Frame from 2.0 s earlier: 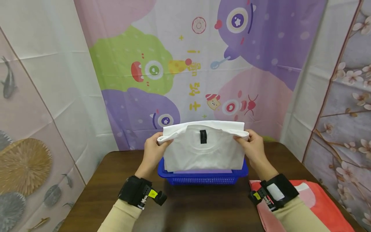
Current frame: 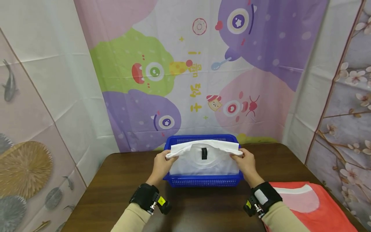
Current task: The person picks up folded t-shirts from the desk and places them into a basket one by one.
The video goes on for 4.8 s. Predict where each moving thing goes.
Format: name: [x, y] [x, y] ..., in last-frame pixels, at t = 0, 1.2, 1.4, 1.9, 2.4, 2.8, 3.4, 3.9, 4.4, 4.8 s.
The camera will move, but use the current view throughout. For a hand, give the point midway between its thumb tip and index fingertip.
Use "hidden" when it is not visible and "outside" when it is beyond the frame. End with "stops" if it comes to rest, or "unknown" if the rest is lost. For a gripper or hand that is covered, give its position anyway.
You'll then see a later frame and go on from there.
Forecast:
left hand: [175, 153] [167, 156] [166, 157] [166, 159] [165, 161] [169, 162] [172, 162] [184, 167] [184, 171] [186, 171]
right hand: [229, 153] [219, 152] [214, 152] [218, 153] [224, 152] [227, 152] [224, 154] [211, 166] stops

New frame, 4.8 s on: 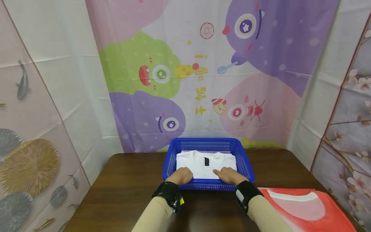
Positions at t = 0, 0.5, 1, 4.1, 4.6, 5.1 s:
red and pink folded t-shirt: [310, 213] [310, 213] [310, 213] hidden [266, 225] [262, 225]
left hand: [189, 173] [199, 167] [228, 177] unknown
right hand: [214, 170] [221, 165] [247, 165] unknown

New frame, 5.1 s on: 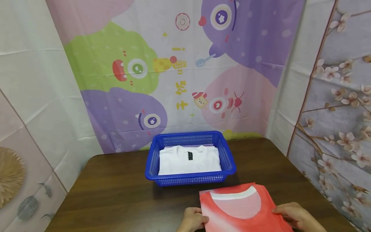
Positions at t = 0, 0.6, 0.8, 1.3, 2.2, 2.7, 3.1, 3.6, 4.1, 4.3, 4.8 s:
red and pink folded t-shirt: [242, 214] [215, 217] [207, 217] [202, 218] [201, 217] [201, 216] [201, 215] [200, 214] [199, 213] [198, 212] [196, 205]
left hand: [205, 211] [179, 215] [171, 216] [165, 214] [170, 202] [170, 199] [169, 198] [167, 199] [163, 200] [162, 199] [160, 194]
right hand: [266, 208] [240, 212] [233, 213] [225, 204] [219, 199] [219, 196] [221, 195] [222, 197] [223, 197] [223, 196] [222, 191]

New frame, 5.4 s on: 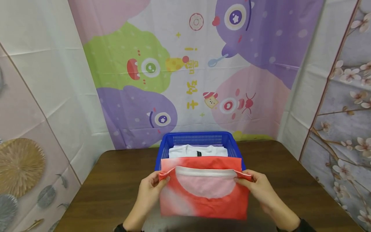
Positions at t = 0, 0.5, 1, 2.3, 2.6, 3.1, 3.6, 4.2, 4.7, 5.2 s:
red and pink folded t-shirt: [204, 189] [202, 173] [202, 160] [202, 154] [201, 155] [200, 156] [194, 159] [199, 159] stops
left hand: [169, 174] [168, 159] [169, 146] [174, 146] [174, 148] [173, 151] [170, 154] [169, 156] [171, 157] [176, 155]
right hand: [230, 175] [228, 161] [228, 148] [224, 146] [223, 148] [220, 151] [210, 153] [221, 146] [225, 148] [219, 151]

